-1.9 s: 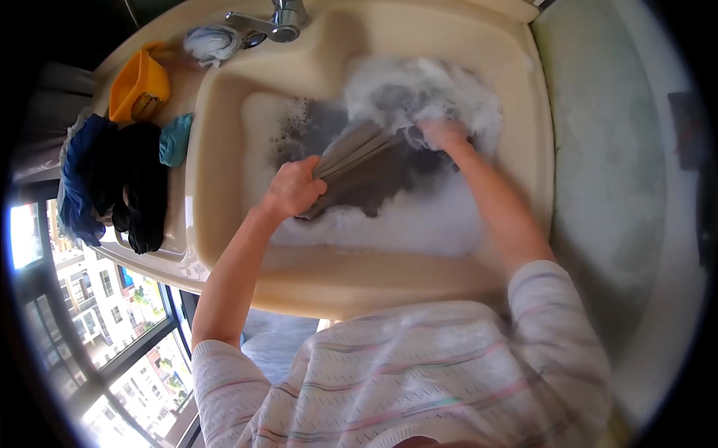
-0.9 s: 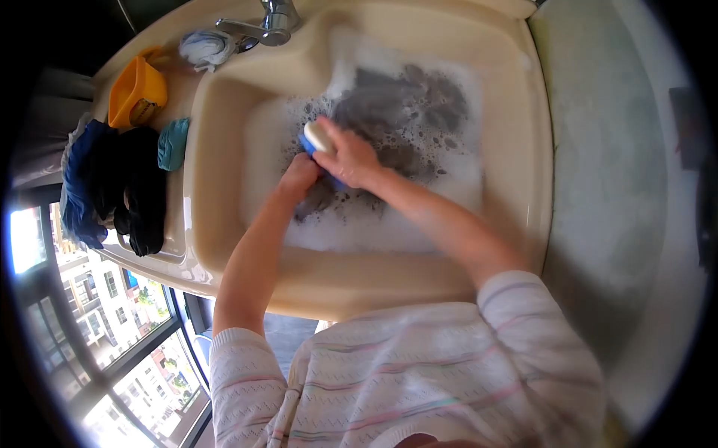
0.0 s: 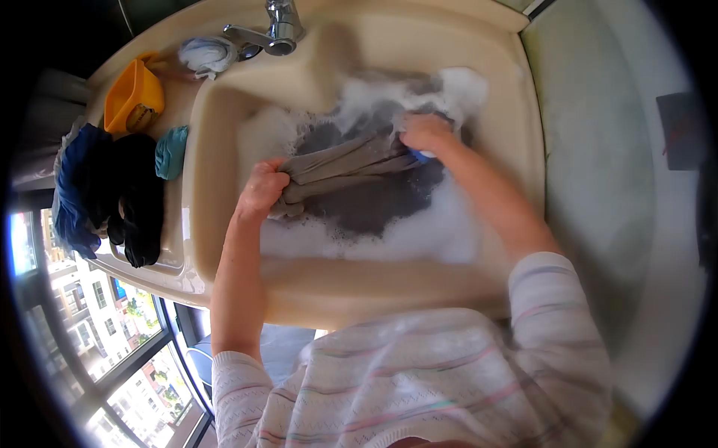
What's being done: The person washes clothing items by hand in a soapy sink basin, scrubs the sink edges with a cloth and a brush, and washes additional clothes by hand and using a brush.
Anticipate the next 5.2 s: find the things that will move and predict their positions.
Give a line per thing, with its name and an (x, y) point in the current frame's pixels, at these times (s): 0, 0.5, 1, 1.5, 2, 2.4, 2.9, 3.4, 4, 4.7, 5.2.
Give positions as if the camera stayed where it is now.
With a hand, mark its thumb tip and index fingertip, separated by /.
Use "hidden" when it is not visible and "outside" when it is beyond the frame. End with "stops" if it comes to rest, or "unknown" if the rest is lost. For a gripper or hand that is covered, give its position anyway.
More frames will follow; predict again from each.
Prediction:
gray garment: (342, 166) (367, 160) (352, 166) (382, 159) (378, 170) (370, 161) (366, 167) (366, 156) (359, 185) (358, 175) (380, 134)
white scrub brush with blue bristles: (417, 143) (439, 59) (490, 28) stops
left hand: (289, 182)/(306, 170) (299, 191)/(313, 184) (291, 201)/(305, 193) (355, 175)/(351, 166) (326, 142)/(343, 137) (334, 142)/(345, 142) (349, 131)/(361, 138) (324, 137)/(329, 136) (339, 139)/(350, 136) (341, 134)/(346, 133) (298, 164)/(297, 156)
right hand: (403, 135)/(403, 121) (441, 65)/(432, 32) (417, 104)/(407, 81) (403, 143)/(407, 118) (318, 172)/(324, 155) (343, 141)/(349, 140) (370, 120)/(382, 125) (400, 117)/(401, 110) (338, 136)/(345, 134) (343, 137)/(347, 126) (460, 58)/(458, 52)

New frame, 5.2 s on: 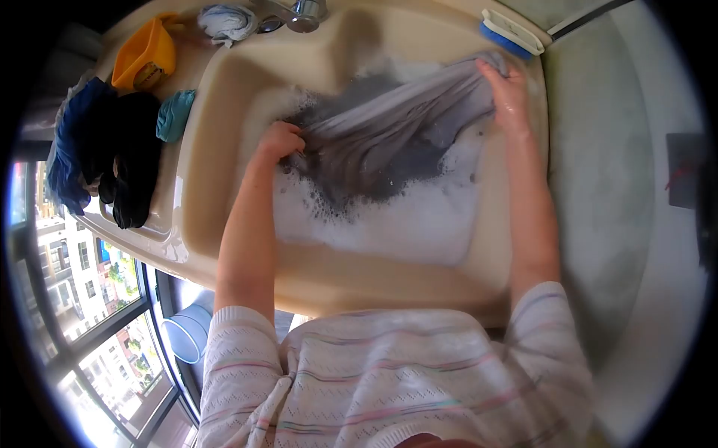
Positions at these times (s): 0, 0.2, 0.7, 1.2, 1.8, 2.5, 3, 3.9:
gray garment: (387, 125) (394, 114) (370, 117) (368, 137) (363, 135) (382, 128) (376, 128) (373, 137)
white scrub brush with blue bristles: (512, 35) (512, 35) (512, 35) (512, 35) (512, 35) (504, 34) (505, 40) (423, 95)
left hand: (300, 144)/(299, 136) (280, 105)/(287, 100) (240, 105)/(252, 87) (325, 135)/(324, 128) (350, 160)/(349, 155) (342, 153)/(345, 147) (342, 147)/(346, 143) (341, 130)/(344, 130)
right hand: (479, 62)/(478, 57) (524, 48)/(521, 44) (509, 82)/(507, 73) (398, 124)/(403, 103) (367, 92)/(368, 95) (495, 27)/(496, 4) (507, 43)/(513, 21) (401, 83)/(404, 81)

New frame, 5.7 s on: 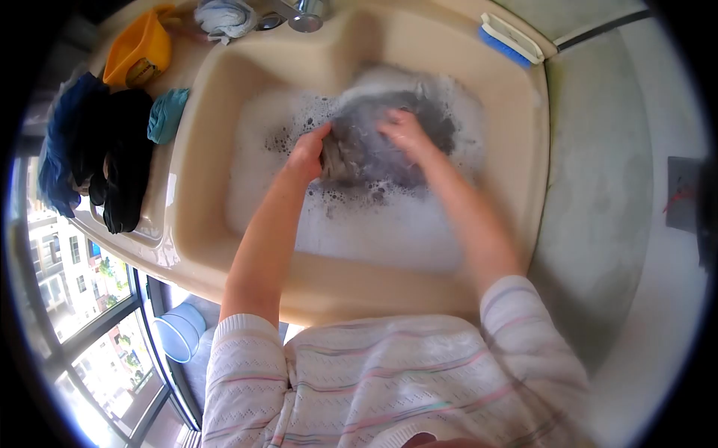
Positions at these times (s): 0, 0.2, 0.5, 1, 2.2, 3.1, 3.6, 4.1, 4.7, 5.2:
gray garment: (365, 146) (376, 163) (366, 169) (371, 153) (391, 138) (374, 152) (366, 165) (372, 144) (373, 157) (364, 155)
left hand: (329, 121)/(342, 128) (330, 123)/(347, 126) (356, 126)/(362, 126) (354, 113)/(360, 113) (356, 148)/(344, 144) (340, 106)/(366, 106) (354, 116)/(369, 118) (343, 130)/(339, 130) (357, 118)/(364, 120) (335, 101)/(342, 105)
right hand: (375, 124)/(375, 116) (306, 171)/(317, 172) (342, 128)/(345, 130) (367, 147)/(376, 146) (437, 72)/(429, 83) (344, 103)/(350, 111) (355, 105)/(359, 120) (396, 122)/(401, 115) (362, 108)/(367, 112) (381, 153)/(375, 144)

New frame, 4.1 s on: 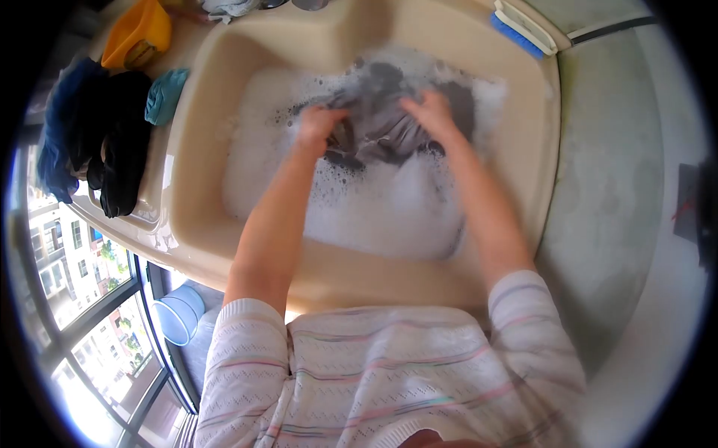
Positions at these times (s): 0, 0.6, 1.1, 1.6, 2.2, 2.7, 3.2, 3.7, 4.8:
gray garment: (376, 127) (376, 139) (367, 137) (382, 138) (376, 149) (377, 123) (362, 142) (376, 143) (363, 128)
left hand: (346, 111)/(341, 111) (361, 99)/(368, 101) (337, 81)/(346, 85) (351, 90)/(371, 93) (354, 96)/(367, 102) (333, 87)/(340, 98) (337, 100)/(349, 97) (395, 111)/(394, 87) (342, 112)/(329, 106)
right hand: (401, 105)/(407, 98) (366, 89)/(371, 93) (384, 135)/(378, 126) (356, 75)/(362, 82) (354, 86)/(359, 94) (416, 79)/(420, 86) (360, 105)/(360, 103) (363, 77)/(362, 71) (395, 133)/(398, 125)

